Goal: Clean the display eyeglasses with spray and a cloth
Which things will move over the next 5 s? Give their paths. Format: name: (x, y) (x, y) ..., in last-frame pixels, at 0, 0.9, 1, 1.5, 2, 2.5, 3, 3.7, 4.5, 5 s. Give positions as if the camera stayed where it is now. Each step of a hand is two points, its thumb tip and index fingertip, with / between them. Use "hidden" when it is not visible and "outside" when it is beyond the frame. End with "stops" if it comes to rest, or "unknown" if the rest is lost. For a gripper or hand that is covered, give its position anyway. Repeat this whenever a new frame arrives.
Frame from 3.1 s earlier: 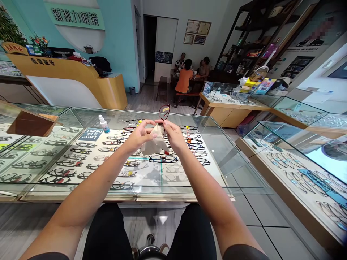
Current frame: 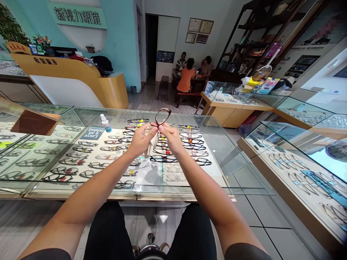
dark red framed eyeglasses: (159, 123) (159, 123) (159, 123) (161, 121) (159, 122) (173, 115) (174, 104) (176, 84) (170, 97) (170, 64)
cream cleaning cloth: (151, 143) (154, 144) (154, 144) (158, 143) (155, 142) (143, 126) (144, 124) (137, 130) (148, 118) (131, 105)
left hand: (159, 128)/(158, 129) (160, 129)/(158, 129) (158, 127)/(157, 129) (162, 134)/(163, 130) (156, 126)/(158, 130) (130, 111)/(135, 118) (133, 110)/(132, 115) (148, 115)/(135, 104) (177, 108)/(155, 84) (158, 77)/(128, 50)
right hand: (159, 126)/(157, 138) (159, 126)/(157, 138) (158, 127)/(155, 135) (162, 123)/(155, 125) (157, 127)/(151, 130) (173, 117)/(166, 116) (175, 100)/(169, 103) (188, 92)/(188, 105) (190, 101)/(190, 115) (190, 81)/(202, 52)

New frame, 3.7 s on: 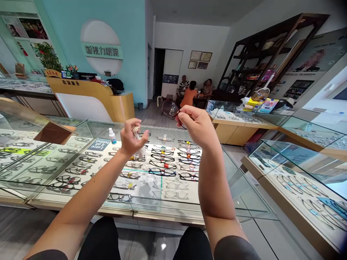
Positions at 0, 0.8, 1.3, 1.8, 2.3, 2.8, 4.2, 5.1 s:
dark red framed eyeglasses: (170, 109) (165, 118) (162, 99) (162, 94) (162, 95) stops
cream cleaning cloth: (139, 143) (147, 133) (134, 124) (136, 124) (137, 124) (137, 126) (135, 129) (142, 125)
left hand: (148, 131)/(139, 122) (170, 127)/(154, 108) (154, 107)/(136, 90) (150, 102)/(136, 84) (152, 103)/(141, 87) (155, 103)/(143, 91) (152, 107)/(141, 89) (158, 106)/(141, 85)
right hand: (179, 115)/(179, 124) (178, 122)/(179, 133) (176, 110)/(183, 92) (175, 108)/(189, 87) (175, 108)/(187, 85) (175, 107)/(185, 88) (174, 109)/(182, 90) (173, 110)/(181, 87)

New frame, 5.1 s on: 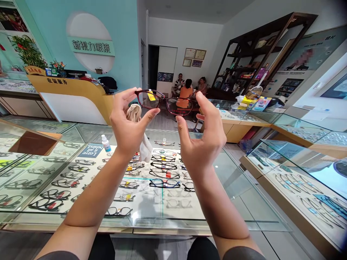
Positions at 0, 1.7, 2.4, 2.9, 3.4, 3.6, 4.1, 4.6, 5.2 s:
dark red framed eyeglasses: (164, 102) (164, 106) (166, 102) (166, 102) (166, 103) (166, 104) (168, 105) (169, 106) (170, 106)
cream cleaning cloth: (141, 137) (136, 129) (141, 137) (141, 137) (140, 137) (140, 137) (141, 139) stops
left hand: (161, 114)/(139, 88) (164, 120)/(132, 93) (164, 115)/(136, 91) (164, 113)/(134, 88) (164, 114)/(131, 86) (164, 114)/(131, 86) (164, 116)/(132, 87) (163, 120)/(135, 89) (164, 121)/(138, 91)
right hand: (181, 119)/(193, 91) (174, 117)/(187, 92) (179, 116)/(196, 92) (190, 115)/(206, 86) (202, 107)/(193, 95) (202, 108)/(193, 96) (201, 106)/(191, 97) (206, 105)/(189, 99) (205, 107)/(187, 97)

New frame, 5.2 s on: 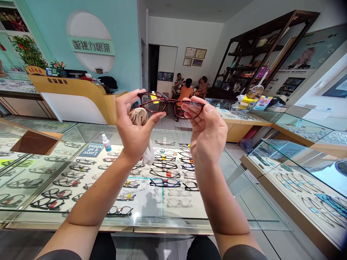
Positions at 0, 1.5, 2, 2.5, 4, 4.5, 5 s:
dark red framed eyeglasses: (171, 105) (172, 120) (174, 113) (168, 107) (172, 146) stops
cream cleaning cloth: (144, 139) (142, 145) (144, 144) (151, 152) hidden hidden hidden
left hand: (165, 120)/(139, 90) (174, 126)/(159, 94) (166, 112)/(157, 109) (175, 115)/(166, 121) (169, 142)/(168, 141) unknown
right hand: (207, 106)/(188, 95) (173, 119)/(170, 124) (174, 114)/(174, 116) (168, 119)/(166, 119) (180, 113)/(183, 123) (178, 112)/(181, 124) (177, 116)/(181, 129)

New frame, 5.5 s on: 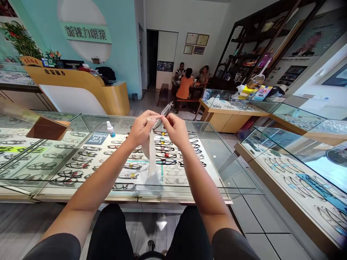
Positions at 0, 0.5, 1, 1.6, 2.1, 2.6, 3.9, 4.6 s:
cream cleaning cloth: (150, 148) (142, 144) (141, 145) (141, 144) (142, 145) (142, 146) (138, 143) (140, 143)
thin metal framed eyeglasses: (164, 114) (158, 127) (156, 128) (155, 128) (156, 128) (157, 129) (150, 125) (161, 127)
left hand: (156, 117)/(162, 120) (154, 133)/(151, 135) (155, 135)/(151, 136) (153, 133)/(149, 134) (154, 132)/(151, 133) (156, 134)/(154, 134) (151, 128)/(149, 129) (147, 127)/(147, 129)
right hand: (161, 117)/(166, 125) (159, 129)/(165, 135) (156, 132)/(161, 137) (159, 128)/(160, 130) (164, 125)/(169, 119) (160, 129)/(166, 120) (155, 136)/(155, 128) (152, 134)/(152, 130)

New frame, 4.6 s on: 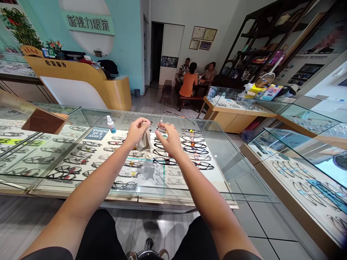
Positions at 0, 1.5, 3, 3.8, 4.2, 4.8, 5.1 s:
thin metal framed eyeglasses: (165, 123) (167, 122) (153, 128) (160, 124) stops
small spray bottle of blue cleaner: (111, 124) (111, 124) (143, 130) (145, 131) (127, 127) (112, 123) (112, 124)
left hand: (151, 123)/(150, 125) (117, 124)/(112, 123) (146, 119)/(145, 135) (150, 122)/(145, 137) unknown
right hand: (156, 132)/(156, 127) (157, 131)/(158, 127) (150, 137)/(147, 136) (157, 129)/(153, 127) (160, 128)/(155, 125) stops

